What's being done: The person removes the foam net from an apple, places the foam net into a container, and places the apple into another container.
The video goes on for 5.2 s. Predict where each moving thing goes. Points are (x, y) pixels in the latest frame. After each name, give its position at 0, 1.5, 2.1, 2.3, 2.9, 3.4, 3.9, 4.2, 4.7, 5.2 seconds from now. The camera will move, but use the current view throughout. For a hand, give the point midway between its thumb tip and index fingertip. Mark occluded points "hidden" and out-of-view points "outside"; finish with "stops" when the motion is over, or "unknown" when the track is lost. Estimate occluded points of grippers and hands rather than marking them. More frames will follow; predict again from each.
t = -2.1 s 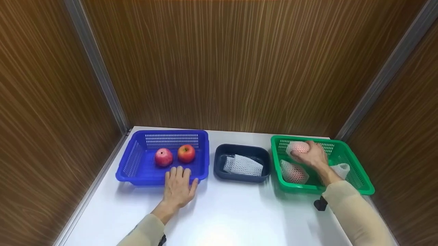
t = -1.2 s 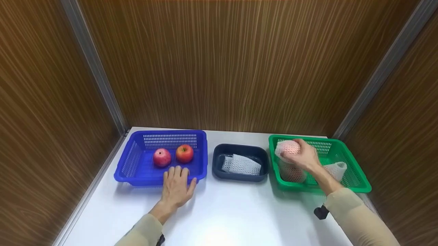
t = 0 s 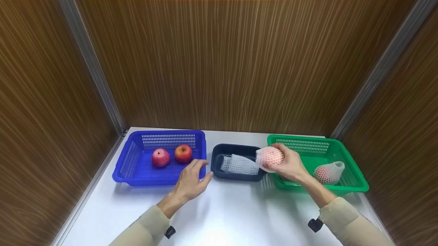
red-yellow apple: (272, 157) (255, 165) (251, 167) (251, 166) (250, 165) (249, 166) (247, 166) (244, 167) (241, 168) (239, 169)
white foam net: (270, 158) (252, 166) (248, 168) (248, 167) (247, 167) (246, 167) (245, 168) (244, 168) stops
left hand: (214, 166) (233, 162) (238, 167) (237, 169) (239, 164) (241, 166) (241, 166) (242, 166) (245, 169) (246, 169)
right hand: (270, 153) (252, 161) (248, 163) (248, 163) (248, 162) (247, 164) (247, 164) stops

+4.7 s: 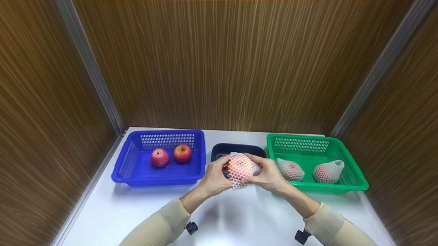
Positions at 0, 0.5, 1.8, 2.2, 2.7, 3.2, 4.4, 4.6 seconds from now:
red-yellow apple: (240, 167) (239, 168) (230, 170) (229, 170) (226, 170) (220, 169) (215, 169) (215, 169)
white foam net: (242, 169) (241, 170) (240, 170) (238, 171) (241, 170) (245, 170) (247, 160) (247, 159)
left hand: (244, 168) (245, 168) (237, 169) (235, 169) (234, 168) (230, 168) (225, 167) (225, 167)
right hand: (245, 165) (245, 166) (248, 168) (251, 169) (253, 167) (257, 166) (260, 156) (259, 155)

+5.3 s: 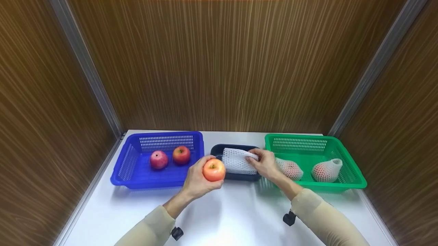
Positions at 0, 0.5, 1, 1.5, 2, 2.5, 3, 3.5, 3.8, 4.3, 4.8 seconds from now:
right hand: (250, 155) (247, 156) (248, 158) (248, 159) (248, 161) (247, 163) (248, 160) (246, 153) (246, 153) (250, 152) (259, 157)

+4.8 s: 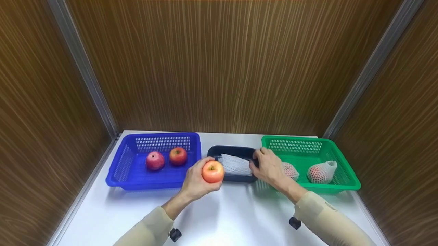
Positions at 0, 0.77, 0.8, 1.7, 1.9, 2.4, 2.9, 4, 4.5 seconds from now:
red-yellow apple: (213, 172) (210, 170) (210, 170) (204, 167) (203, 166) (201, 165) (198, 164) (181, 155) (181, 156)
left hand: (222, 169) (219, 167) (219, 167) (213, 164) (211, 163) (209, 162) (206, 161) (188, 152) (187, 155)
right hand: (256, 159) (271, 166) (272, 167) (279, 174) (280, 175) (280, 178) stops

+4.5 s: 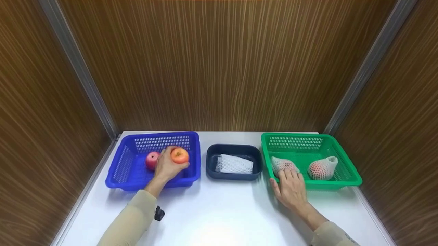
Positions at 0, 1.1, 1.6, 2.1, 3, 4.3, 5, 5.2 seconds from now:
red-yellow apple: (180, 156) (180, 163) (182, 167) stops
left hand: (186, 154) (185, 159) (187, 165) (189, 169) (189, 161) (191, 159) (191, 165) (190, 165)
right hand: (279, 177) (279, 177) (280, 177) (279, 177) (279, 177) (282, 163) (286, 158) (286, 158)

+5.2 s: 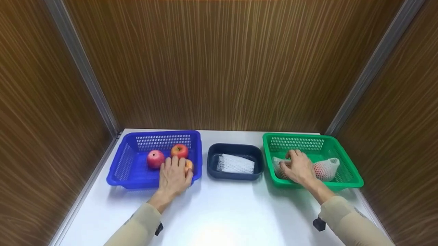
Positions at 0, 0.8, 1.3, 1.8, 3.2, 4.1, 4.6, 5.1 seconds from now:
apple wrapped in white foam net: (282, 167) (283, 167) (283, 168) (283, 167) (284, 162) (280, 156) (273, 156) (265, 158)
left hand: (191, 164) (190, 169) (191, 172) stops
right hand: (288, 158) (285, 161) (287, 164) (287, 166) (288, 159) (283, 153) (277, 154) (269, 157)

